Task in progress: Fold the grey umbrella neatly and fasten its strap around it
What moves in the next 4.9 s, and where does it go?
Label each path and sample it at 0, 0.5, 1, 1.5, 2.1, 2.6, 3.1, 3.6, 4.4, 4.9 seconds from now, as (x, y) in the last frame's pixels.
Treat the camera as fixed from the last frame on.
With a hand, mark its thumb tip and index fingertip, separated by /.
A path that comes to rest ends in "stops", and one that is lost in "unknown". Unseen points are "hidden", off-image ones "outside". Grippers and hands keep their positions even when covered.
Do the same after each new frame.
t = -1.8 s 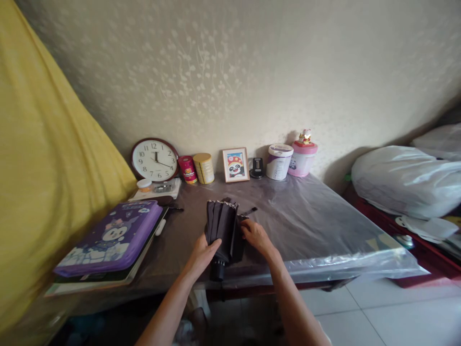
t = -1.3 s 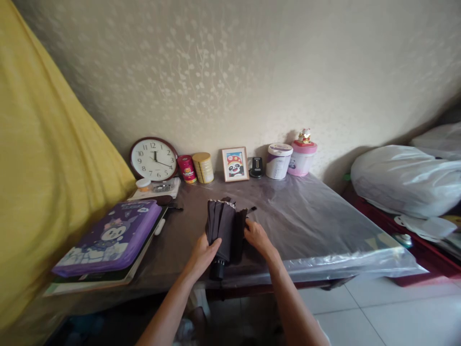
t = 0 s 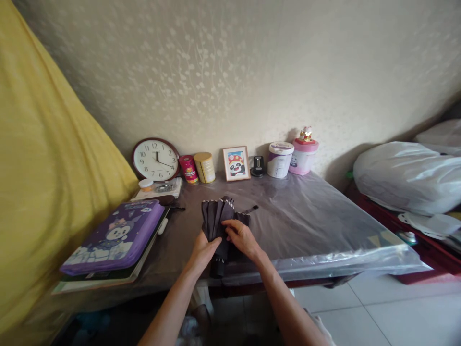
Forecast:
left hand: (222, 237)/(220, 223) (220, 236)/(219, 227) (219, 236)/(217, 227) (219, 236)/(217, 226) (217, 235)/(216, 226) (219, 236)/(216, 223) (217, 237)/(215, 225) (217, 236)/(215, 225) (220, 236)/(220, 231) (224, 238)/(223, 233)
right hand: (228, 229)/(221, 223) (253, 220)/(248, 218) (247, 225)/(244, 220) (240, 229)/(243, 235) (227, 222)/(226, 225) (234, 221)/(229, 219) (248, 222)/(245, 219) (242, 229)/(235, 226) (226, 228)/(226, 225) (223, 224)/(227, 224)

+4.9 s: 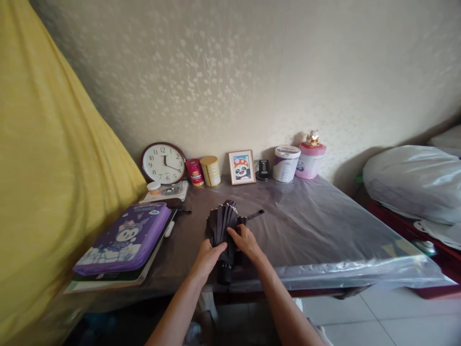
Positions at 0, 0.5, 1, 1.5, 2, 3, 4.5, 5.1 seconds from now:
dark grey folding umbrella: (224, 237) (226, 239) (229, 234) (238, 230) (243, 234) (249, 239) (253, 238) (245, 238)
left hand: (229, 243)/(229, 237) (230, 242)/(229, 236) (230, 239)/(224, 227) (240, 251)/(247, 256) (247, 267)/(244, 272) (255, 270)/(248, 270) (252, 262)/(248, 231) (243, 255)/(235, 221)
right hand: (228, 228)/(232, 228) (229, 226)/(233, 230) (233, 223)/(233, 220) (247, 218)/(242, 219) (248, 215)/(249, 210) (256, 211)/(251, 215) (262, 209)/(262, 210) (248, 213)/(245, 213)

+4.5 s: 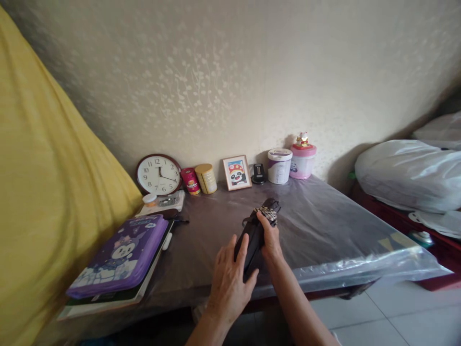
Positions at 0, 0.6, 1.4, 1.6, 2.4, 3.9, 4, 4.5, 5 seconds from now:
dark grey folding umbrella: (251, 243) (244, 244) (241, 255) (240, 258) (224, 259) (227, 256) stops
left hand: (252, 268)/(246, 236) (243, 262)/(233, 227) (253, 265)/(239, 227) (251, 265)/(244, 233) (230, 254)/(235, 250) (233, 255)/(232, 236) (237, 257)/(233, 235) (235, 262)/(231, 230) (233, 262)/(221, 232)
right hand: (258, 213)/(259, 214) (244, 219)/(242, 218) (245, 218)/(231, 221) (243, 218)/(230, 223) (241, 244)/(237, 239) (260, 231)/(257, 234) (256, 231)/(253, 235) (238, 238)/(234, 238) (233, 237)/(226, 235)

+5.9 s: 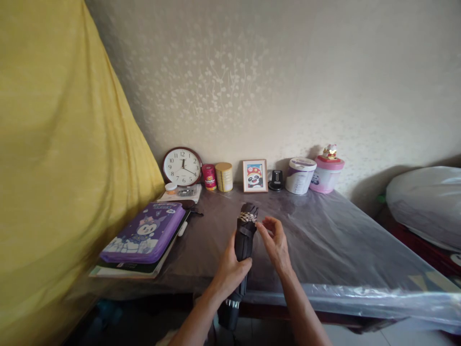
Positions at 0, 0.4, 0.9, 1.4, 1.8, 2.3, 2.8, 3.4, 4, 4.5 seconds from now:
dark grey folding umbrella: (241, 256) (249, 255) (255, 253) (256, 251) (260, 250) (256, 243) (255, 241) (252, 240) (240, 236) (244, 240)
left hand: (248, 257)/(241, 228) (257, 263)/(243, 230) (261, 268)/(252, 237) (261, 270)/(249, 237) (260, 272)/(248, 240) (252, 264)/(244, 235) (249, 262)/(244, 232) (249, 263)/(242, 234) (243, 244)/(241, 246) (246, 247)/(246, 247)
right hand: (259, 225)/(264, 220) (252, 227)/(253, 225) (265, 221)/(258, 225) (264, 221)/(264, 222) (269, 221)/(268, 221) (260, 224)/(270, 218) (264, 224)/(275, 221) (267, 223)/(264, 232) (271, 224)/(273, 230) (257, 227)/(255, 228)

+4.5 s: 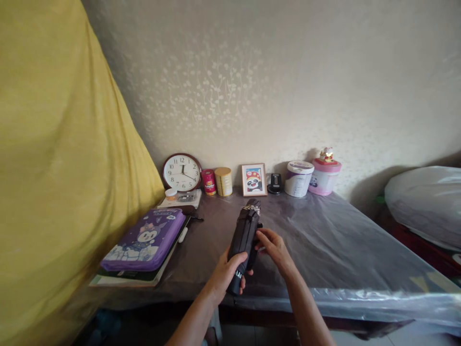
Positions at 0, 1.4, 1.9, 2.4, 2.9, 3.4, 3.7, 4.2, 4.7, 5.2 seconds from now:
dark grey folding umbrella: (244, 244) (258, 244) (258, 246) (265, 264) (266, 258) (258, 247) (261, 250) (257, 254) stops
left hand: (246, 252)/(246, 252) (251, 263)/(248, 238) (247, 264)/(246, 238) (252, 266)/(250, 256) (249, 264)/(245, 244) (245, 253)/(239, 253) (252, 254)/(245, 253) (246, 261)/(238, 254) (248, 269)/(240, 258) (246, 267)/(237, 260)
right hand: (257, 231)/(255, 232) (265, 225)/(263, 229) (272, 224)/(269, 222) (282, 225)/(276, 224) (291, 224)/(285, 225) (316, 228)/(313, 228) (304, 230)/(302, 231) (288, 238)/(286, 236) (283, 242)/(283, 240) (284, 239)/(283, 243)

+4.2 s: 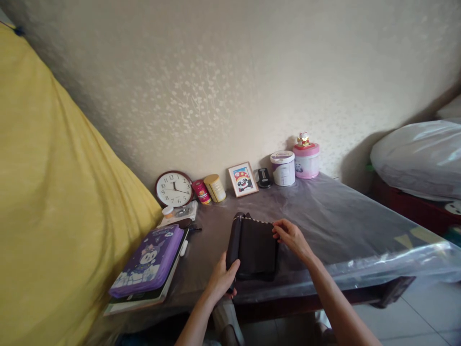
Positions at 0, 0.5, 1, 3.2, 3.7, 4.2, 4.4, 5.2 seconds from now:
dark grey folding umbrella: (249, 249) (249, 249) (250, 248) (253, 245) (251, 248) (243, 252) (235, 248) (246, 249)
right hand: (274, 227)/(273, 226) (273, 233)/(274, 231) (273, 229)/(274, 233) (272, 231)/(274, 234) (270, 231)/(276, 237) (225, 218)/(231, 222) (229, 224)/(232, 226) (276, 237)/(279, 238)

